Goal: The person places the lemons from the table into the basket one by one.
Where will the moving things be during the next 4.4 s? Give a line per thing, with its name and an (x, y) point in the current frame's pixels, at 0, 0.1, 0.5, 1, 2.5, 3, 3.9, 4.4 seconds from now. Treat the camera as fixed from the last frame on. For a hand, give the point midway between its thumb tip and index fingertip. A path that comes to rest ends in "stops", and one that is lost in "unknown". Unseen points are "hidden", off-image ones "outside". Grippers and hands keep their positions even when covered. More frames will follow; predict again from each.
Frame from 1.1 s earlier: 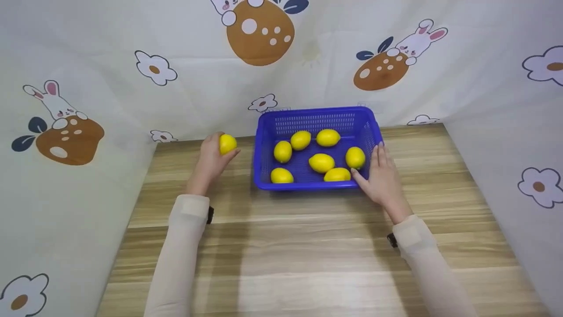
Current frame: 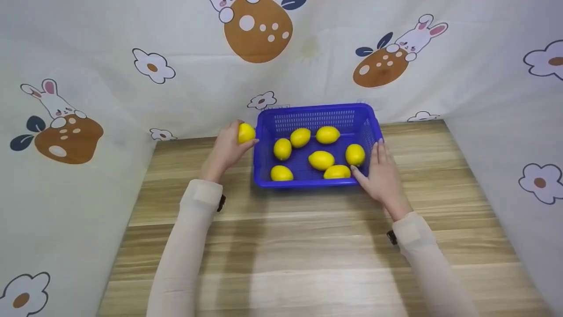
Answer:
yellow lemon: (245, 133) (246, 132) (251, 130) (261, 128) (290, 126) (295, 127) (304, 171) (304, 171)
left hand: (247, 134) (248, 133) (253, 131) (262, 129) (291, 126) (295, 127) (288, 127) (275, 138)

